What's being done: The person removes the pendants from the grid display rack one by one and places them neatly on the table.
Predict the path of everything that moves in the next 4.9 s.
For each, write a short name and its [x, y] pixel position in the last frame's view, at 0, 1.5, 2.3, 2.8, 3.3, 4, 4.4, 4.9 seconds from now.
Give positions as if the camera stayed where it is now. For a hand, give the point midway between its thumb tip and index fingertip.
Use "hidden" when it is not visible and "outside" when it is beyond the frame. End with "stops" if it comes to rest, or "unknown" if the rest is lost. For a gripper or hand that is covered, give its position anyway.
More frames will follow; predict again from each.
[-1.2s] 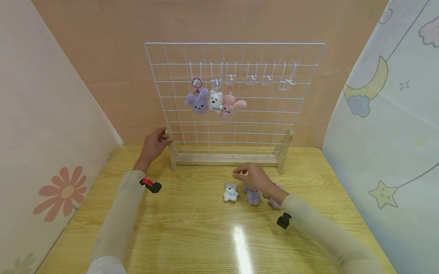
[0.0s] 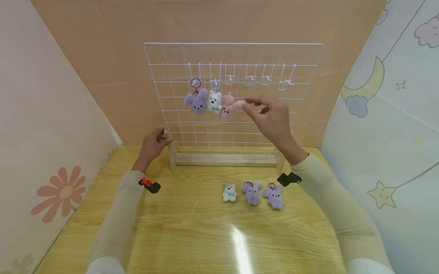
pink plush bunny pendant: [228, 108] [228, 108] [229, 110] [227, 119] [224, 135] [220, 160] [219, 172] [216, 187]
right hand: [247, 101] [233, 83] [234, 80] [233, 86] [227, 107] [224, 139] [222, 154] [218, 171]

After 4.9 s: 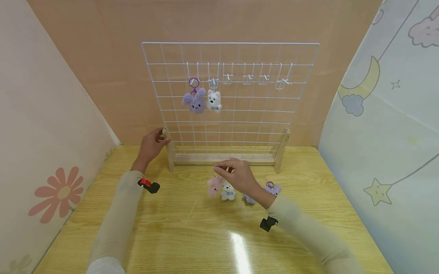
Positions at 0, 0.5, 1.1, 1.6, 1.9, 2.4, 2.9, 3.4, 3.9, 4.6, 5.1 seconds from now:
pink plush bunny pendant: [215, 186] [214, 196] [212, 197] [211, 195] [210, 194] [209, 194] stops
right hand: [217, 170] [215, 181] [213, 180] [211, 176] [211, 175] [209, 175] [208, 178] [209, 179] [213, 168] [218, 136] [223, 103]

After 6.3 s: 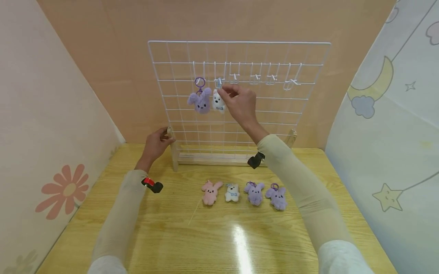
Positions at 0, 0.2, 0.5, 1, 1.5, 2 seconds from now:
white plush bear pendant: [219, 101] [218, 101] [217, 102] [218, 103] [218, 106] [216, 118]
right hand: [223, 87] [222, 86] [222, 86] [225, 87] [226, 91] [221, 104]

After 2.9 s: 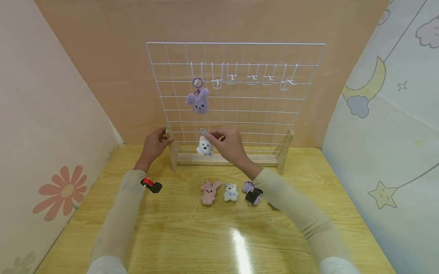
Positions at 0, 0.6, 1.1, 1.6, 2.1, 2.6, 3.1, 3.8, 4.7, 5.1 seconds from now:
white plush bear pendant: [204, 147] [199, 164] [193, 178] [191, 186] [192, 195] stops
right hand: [208, 136] [201, 155] [195, 169] [192, 179] [192, 188] [193, 186] [192, 183] [193, 185] [198, 154] [201, 127]

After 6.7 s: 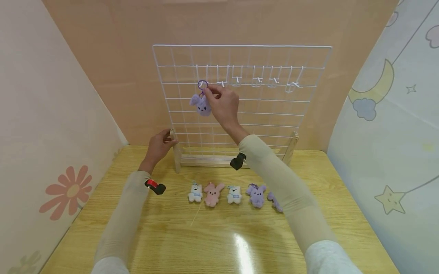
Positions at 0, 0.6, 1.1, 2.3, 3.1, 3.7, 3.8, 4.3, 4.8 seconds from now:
purple plush bunny pendant: [203, 107] [201, 106] [202, 105] [201, 121] [199, 149] [195, 165] [193, 167] [189, 177] [185, 185]
right hand: [208, 86] [208, 84] [207, 85] [207, 102] [203, 135] [198, 153] [197, 156] [192, 167] [186, 176]

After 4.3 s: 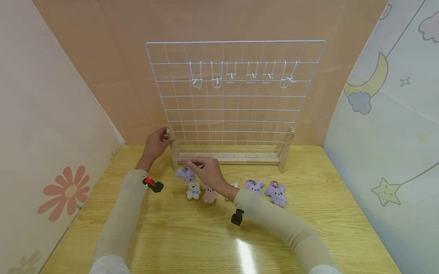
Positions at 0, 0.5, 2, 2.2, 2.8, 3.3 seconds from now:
purple plush bunny pendant: [187, 175] [182, 183] [179, 191] [179, 190] [179, 187] [179, 185]
right hand: [189, 165] [183, 174] [179, 178] [180, 176] [181, 174] [183, 174]

